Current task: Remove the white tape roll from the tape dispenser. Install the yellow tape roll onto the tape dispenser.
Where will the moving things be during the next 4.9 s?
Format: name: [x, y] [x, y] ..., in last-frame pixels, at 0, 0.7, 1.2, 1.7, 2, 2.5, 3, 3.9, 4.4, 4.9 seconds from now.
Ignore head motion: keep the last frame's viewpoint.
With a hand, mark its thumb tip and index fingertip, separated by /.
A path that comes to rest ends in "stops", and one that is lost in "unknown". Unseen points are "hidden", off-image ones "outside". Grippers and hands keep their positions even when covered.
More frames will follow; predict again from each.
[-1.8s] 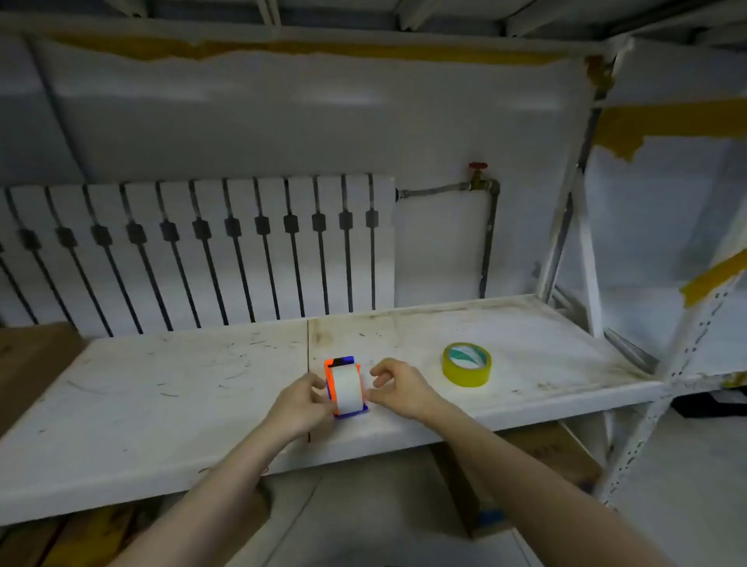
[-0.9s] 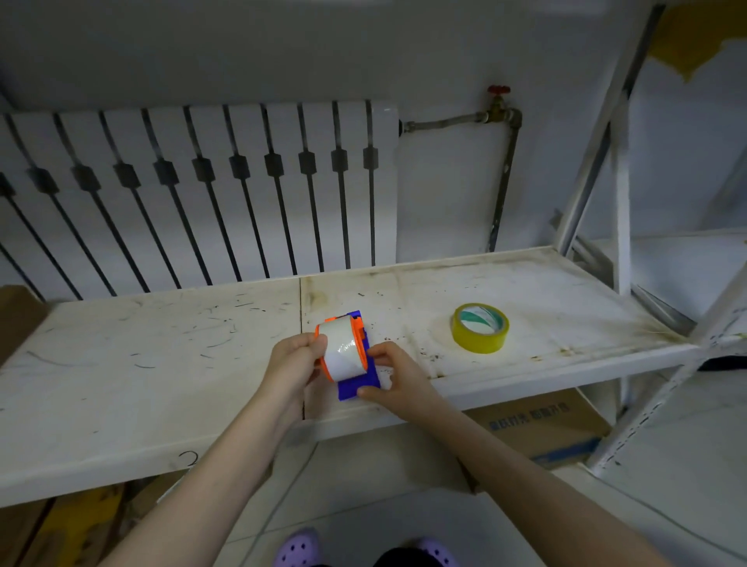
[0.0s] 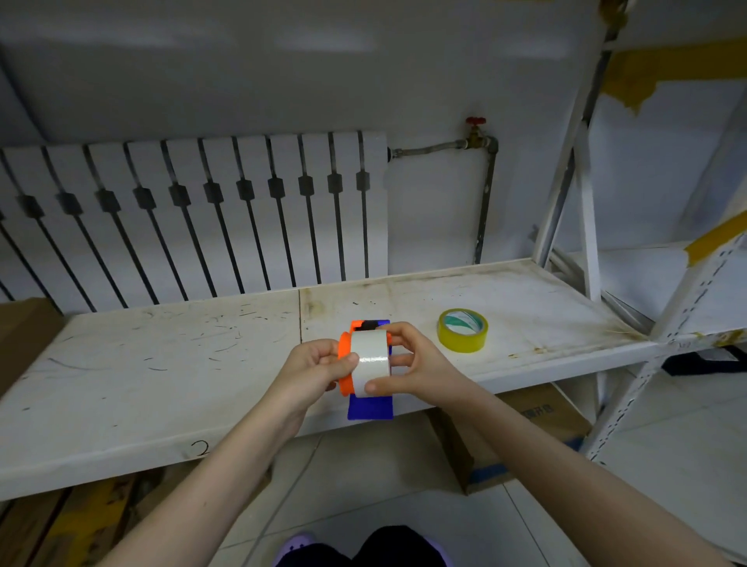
orange and blue tape dispenser: [366, 367] [361, 364] [378, 345] [373, 340] [373, 341] [351, 337] [341, 336] [332, 370] [336, 377] [352, 376]
white tape roll: [370, 362] [439, 339] [533, 312] [537, 320] stops
yellow tape roll: [462, 330] [462, 330] [462, 330] [462, 330] [460, 326] [451, 325] [408, 317] [365, 367] [345, 382] [353, 372]
left hand: [358, 353]/[361, 356] [359, 346]/[356, 348] [377, 333]/[377, 331] [372, 327]/[366, 325] [370, 326]/[361, 322] [347, 323]/[332, 316] [343, 331]/[335, 319] [346, 356]/[350, 343] [345, 371]/[347, 361] [351, 370]/[361, 355]
right hand: [366, 381]/[375, 332] [429, 342]/[449, 317] [517, 313]/[555, 305] [490, 311]/[503, 294] [449, 331]/[458, 338] [459, 331]/[459, 330] [437, 310]/[427, 310] [380, 367]/[366, 345] [391, 393]/[380, 359] [349, 373]/[356, 332]

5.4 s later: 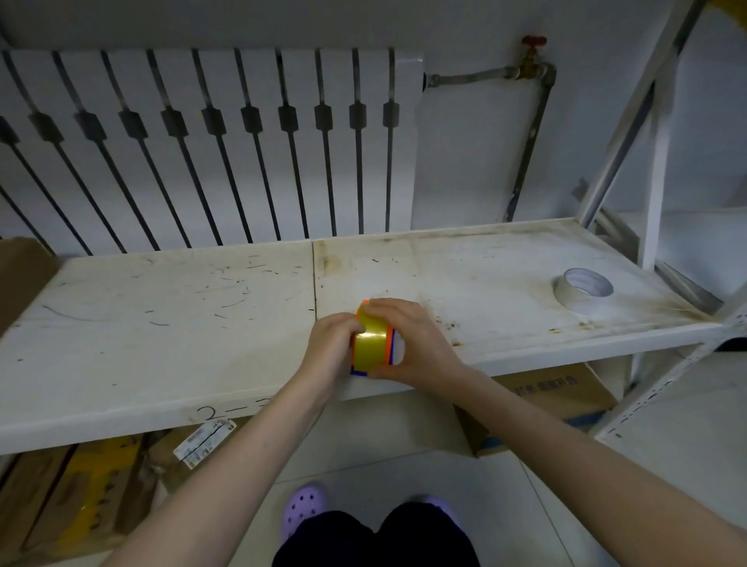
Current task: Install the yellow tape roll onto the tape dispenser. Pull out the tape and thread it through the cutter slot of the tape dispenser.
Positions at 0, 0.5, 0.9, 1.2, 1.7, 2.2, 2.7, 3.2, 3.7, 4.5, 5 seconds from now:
left hand: [360, 331]/[365, 330] [352, 350]/[372, 336] [351, 349]/[363, 348] [353, 324]/[355, 330] [360, 347]/[374, 342] [358, 344]/[372, 338] [363, 361]/[379, 338] [363, 324]/[367, 329] [359, 341]/[362, 338] [366, 329]/[368, 328] [353, 348]/[356, 336]
right hand: [364, 374]/[364, 309] [363, 363]/[371, 303] [361, 375]/[371, 309] [361, 382]/[363, 313] [362, 364]/[373, 305] [362, 364]/[376, 305] [363, 361]/[376, 303] [369, 391]/[367, 318] [369, 392]/[368, 320] [366, 381]/[370, 315] [366, 342]/[379, 307]

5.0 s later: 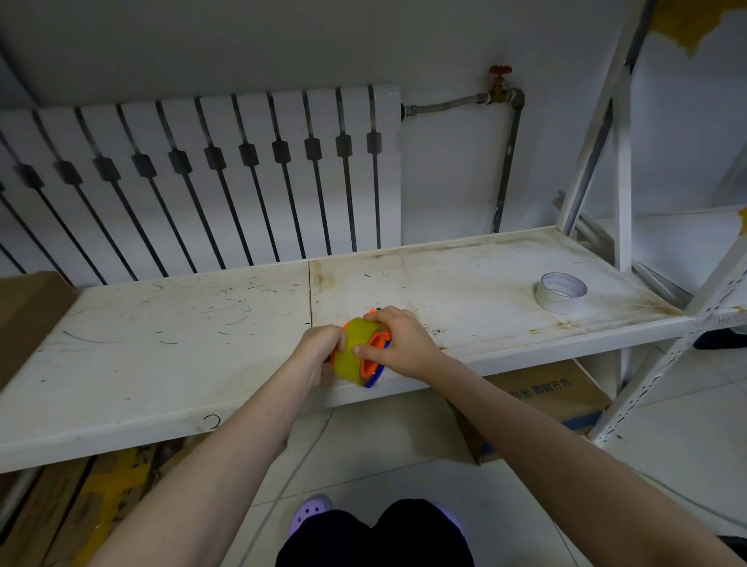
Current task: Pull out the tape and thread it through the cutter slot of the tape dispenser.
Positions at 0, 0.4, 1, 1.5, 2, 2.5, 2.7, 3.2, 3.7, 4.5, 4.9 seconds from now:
left hand: [342, 353]/[345, 342] [377, 354]/[355, 336] [358, 350]/[356, 343] [354, 349]/[350, 350] [360, 359]/[346, 335] [370, 344]/[347, 309] [377, 334]/[356, 322] [377, 327]/[359, 335] [369, 347]/[345, 326] [372, 344]/[353, 321] [371, 348]/[355, 324]
right hand: [354, 347]/[366, 316] [358, 318]/[366, 304] [358, 313]/[361, 318] [359, 314]/[354, 318] [370, 287]/[365, 292] [381, 312]/[388, 306] [384, 306]/[386, 300] [354, 294]/[342, 295] [406, 283]/[406, 279] [408, 288]/[410, 285] [381, 292]/[377, 293]

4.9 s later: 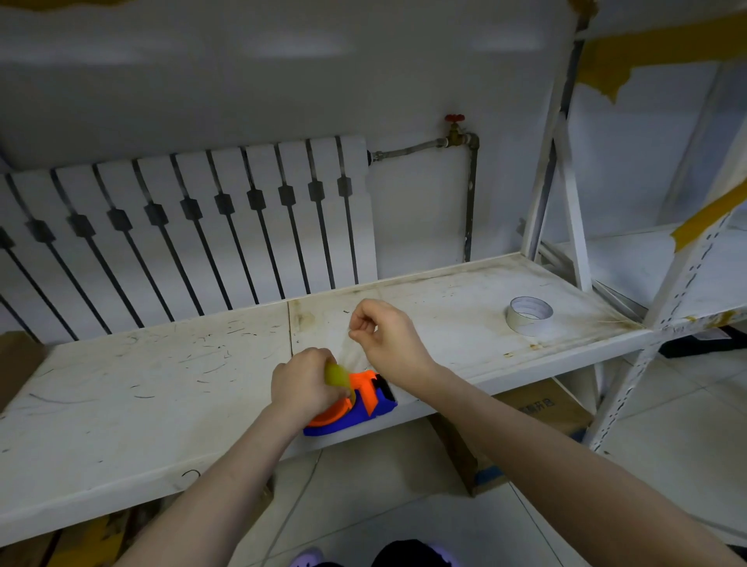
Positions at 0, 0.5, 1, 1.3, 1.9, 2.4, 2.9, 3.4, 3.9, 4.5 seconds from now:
orange and blue tape dispenser: [348, 401] [343, 404] [322, 399] [315, 409] [318, 403] stops
yellow tape roll: [330, 390] [323, 394] [302, 393] [289, 403] [279, 398] stops
left hand: [351, 385]/[334, 362] [348, 391]/[325, 368] [328, 389]/[306, 361] [313, 393]/[298, 367] [335, 392]/[335, 383] [329, 407]/[332, 393] [341, 410]/[345, 388] [340, 409]/[336, 401] [337, 408]/[342, 394] [320, 414]/[325, 403]
right hand: [356, 330]/[352, 331] [362, 318]/[360, 317] [386, 352]/[390, 349] [378, 356]/[382, 353] [382, 362]/[386, 362] [375, 368]/[385, 373] [381, 381]/[385, 378] [376, 392]/[383, 391] [380, 386]/[385, 384] [374, 377]/[379, 375]

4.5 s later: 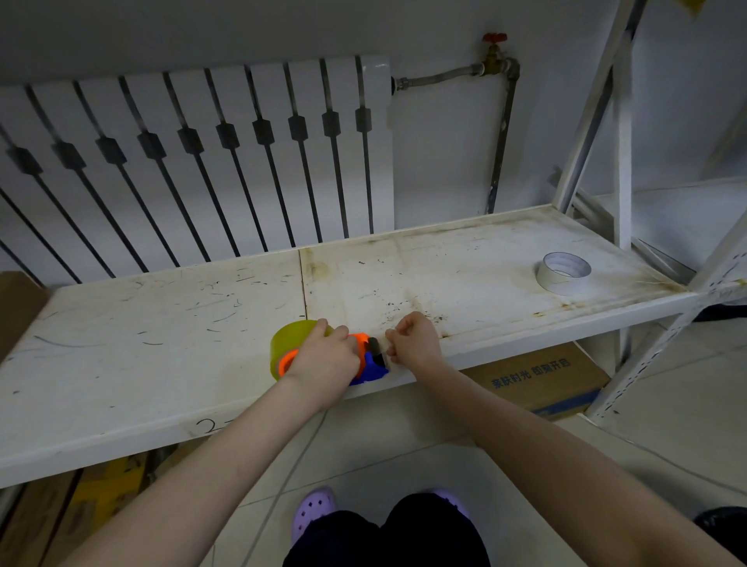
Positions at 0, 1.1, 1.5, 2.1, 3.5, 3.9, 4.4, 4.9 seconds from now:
orange and blue tape dispenser: [335, 358] [338, 348] [332, 345] [331, 344] [362, 331] stops
yellow tape roll: [296, 350] [299, 342] [300, 333] [299, 332] hidden [346, 355] stops
left hand: [338, 368]/[343, 357] [376, 359]/[366, 327] [359, 345]/[366, 312] [380, 352]/[364, 327] [391, 338]/[369, 295] [393, 338]/[370, 294] [390, 335]/[371, 283] [388, 338]/[368, 285]
right hand: [394, 332]/[401, 331] [393, 319]/[395, 320] [404, 340]/[408, 338] [402, 323]/[402, 326] [409, 291]/[415, 295] [403, 279]/[409, 283] [399, 279]/[403, 282] [389, 307]/[389, 310]

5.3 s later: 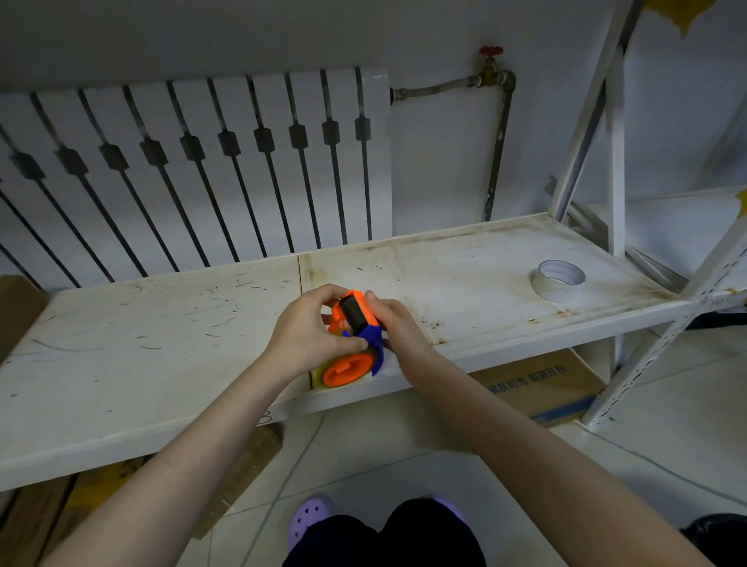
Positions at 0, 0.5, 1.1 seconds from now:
orange and blue tape dispenser: [354, 339] [345, 331] [449, 298]
yellow tape roll: [341, 362] [346, 353] [458, 319]
left hand: [372, 342]/[353, 291] [334, 310]/[316, 289] [408, 267]/[383, 273]
right hand: [367, 292]/[360, 308] [367, 302]/[363, 299] [432, 343]/[477, 278]

